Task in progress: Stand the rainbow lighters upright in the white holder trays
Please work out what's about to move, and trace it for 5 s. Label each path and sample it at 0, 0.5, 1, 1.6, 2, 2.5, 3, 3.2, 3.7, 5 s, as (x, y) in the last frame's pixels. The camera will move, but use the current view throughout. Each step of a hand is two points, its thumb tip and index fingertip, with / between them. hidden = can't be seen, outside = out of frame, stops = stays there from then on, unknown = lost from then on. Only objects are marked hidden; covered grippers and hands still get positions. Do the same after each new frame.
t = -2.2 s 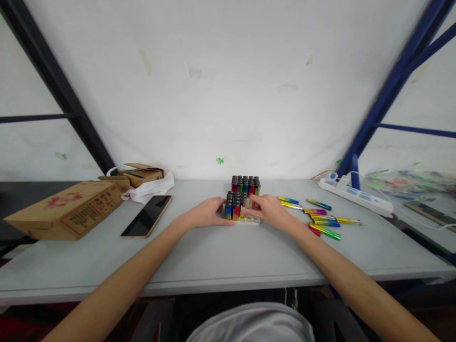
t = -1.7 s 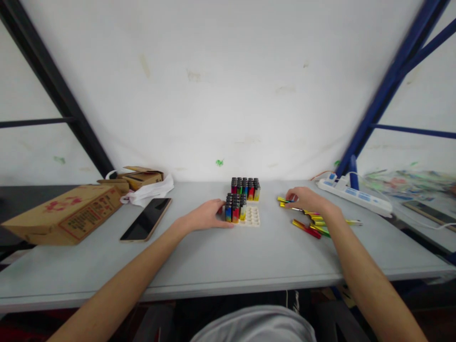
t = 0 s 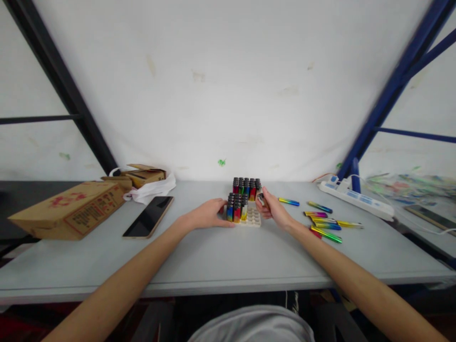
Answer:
silver and gold lighter: (261, 199) (263, 204) (264, 203) (254, 211) (246, 214) (244, 214) (244, 214) (244, 214) (242, 216) (240, 220)
blue and gold lighter: (289, 201) (289, 201) (289, 201) (289, 201) (289, 201) (286, 195) (284, 192) (276, 188) (266, 196) (267, 201)
right hand: (261, 188)/(262, 207) (259, 193)/(266, 207) (260, 194)/(268, 207) (251, 202)/(254, 206) (246, 212)/(251, 213) (268, 191)/(270, 198) (279, 191)/(280, 191) (271, 188)/(273, 190) (261, 193)/(259, 199) (254, 196)/(265, 209)

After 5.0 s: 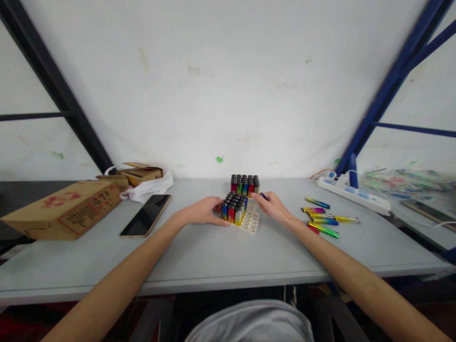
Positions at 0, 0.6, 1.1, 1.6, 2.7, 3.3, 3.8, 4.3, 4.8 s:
silver and gold lighter: (238, 217) (238, 216) (238, 216) (238, 217) (239, 216) (234, 214) (230, 212) (240, 214) (240, 214)
blue and gold lighter: (264, 198) (264, 197) (263, 197) (254, 204) (251, 206) (247, 204) (245, 203) (250, 202) (251, 203)
blue and gold lighter: (318, 202) (318, 202) (318, 202) (318, 202) (318, 202) (308, 198) (273, 193) (265, 194) (264, 194)
right hand: (252, 193)/(264, 206) (252, 195)/(262, 207) (252, 195)/(263, 206) (249, 199)/(255, 206) (259, 201)/(262, 204) (308, 200)/(304, 199) (269, 187)/(268, 195) (259, 193)/(263, 198) (255, 191)/(262, 202)

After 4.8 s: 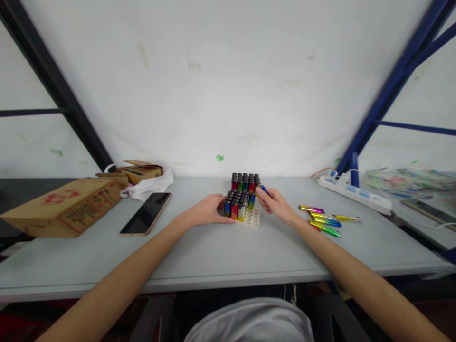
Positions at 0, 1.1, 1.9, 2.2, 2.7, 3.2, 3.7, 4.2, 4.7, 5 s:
blue and gold lighter: (266, 193) (261, 200) (252, 202) stops
silver and gold lighter: (348, 219) (348, 219) (348, 219) (348, 219) (348, 219) (327, 207) (314, 203) (303, 200) (298, 177) (287, 174)
magenta and gold lighter: (312, 209) (312, 209) (312, 209) (312, 209) (312, 209) (287, 202) (275, 199) stops
red and gold lighter: (316, 228) (316, 228) (316, 228) (316, 228) (316, 228) (287, 214) (273, 216) stops
right hand: (256, 189)/(263, 200) (255, 193)/(260, 203) (249, 203)/(259, 208) (249, 206)/(259, 209) (296, 202)/(295, 188) (286, 213)/(283, 199) (282, 183)/(278, 181) (303, 205)/(301, 202) (295, 180)/(295, 178) (282, 169)/(281, 178)

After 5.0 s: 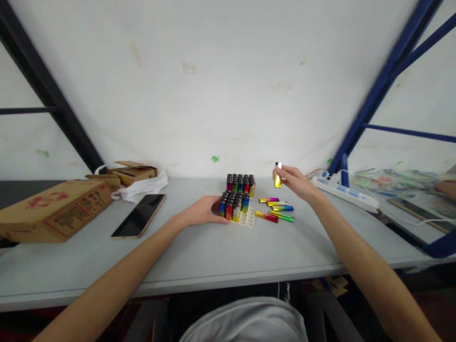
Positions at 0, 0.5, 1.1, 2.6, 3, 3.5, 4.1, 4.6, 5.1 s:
silver and gold lighter: (278, 175) (258, 188) (255, 197) (242, 207) stops
magenta and gold lighter: (269, 199) (269, 199) (269, 199) (269, 199) (269, 199) (269, 200) (274, 185) (264, 192) (261, 199)
right hand: (275, 170)/(274, 179) (253, 185)/(254, 192) (252, 196)/(259, 203) (257, 194)/(261, 205) (274, 196)/(275, 199) (275, 199)/(273, 200) (277, 175)/(276, 179) (262, 183)/(261, 192) (256, 190)/(265, 204)

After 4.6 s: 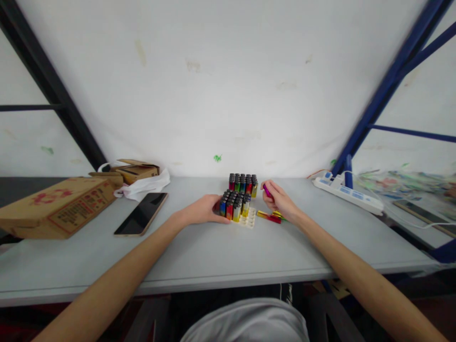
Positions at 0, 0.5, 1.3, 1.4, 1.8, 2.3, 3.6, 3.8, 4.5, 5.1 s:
magenta and gold lighter: (267, 192) (264, 199) (250, 208) (249, 209) (246, 210) stops
silver and gold lighter: (279, 205) (279, 205) (279, 205) (279, 205) (279, 205) (279, 205) (281, 187) (272, 188) (260, 195) (257, 196)
right hand: (265, 183)/(264, 193) (259, 191)/(268, 205) (249, 204)/(255, 205) (247, 207)/(254, 207) (245, 211)/(253, 213) (263, 192)/(266, 201) (281, 178)/(278, 178) (269, 181)/(266, 185) (253, 197)/(264, 206) (253, 196)/(259, 206)

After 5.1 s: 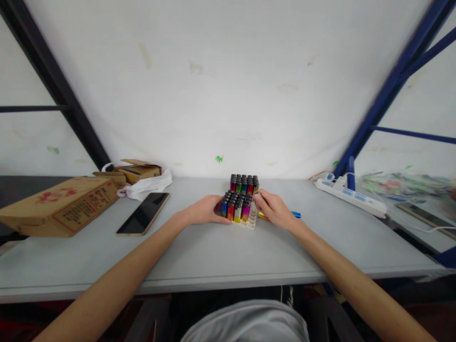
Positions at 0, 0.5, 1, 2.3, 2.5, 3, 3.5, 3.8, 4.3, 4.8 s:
silver and gold lighter: (258, 197) (252, 213) (246, 215) stops
blue and gold lighter: (296, 215) (296, 215) (296, 215) (283, 190) (278, 186) (270, 192) (266, 200) (263, 194) (257, 200) (255, 204)
right hand: (254, 197)/(260, 206) (250, 207)/(258, 217) (244, 212)/(254, 219) (281, 194)/(280, 194) (276, 185)/(276, 187) (263, 189)/(268, 200) (258, 199)/(264, 208) (257, 195)/(260, 203) (255, 199)/(259, 206) (253, 207)/(259, 210)

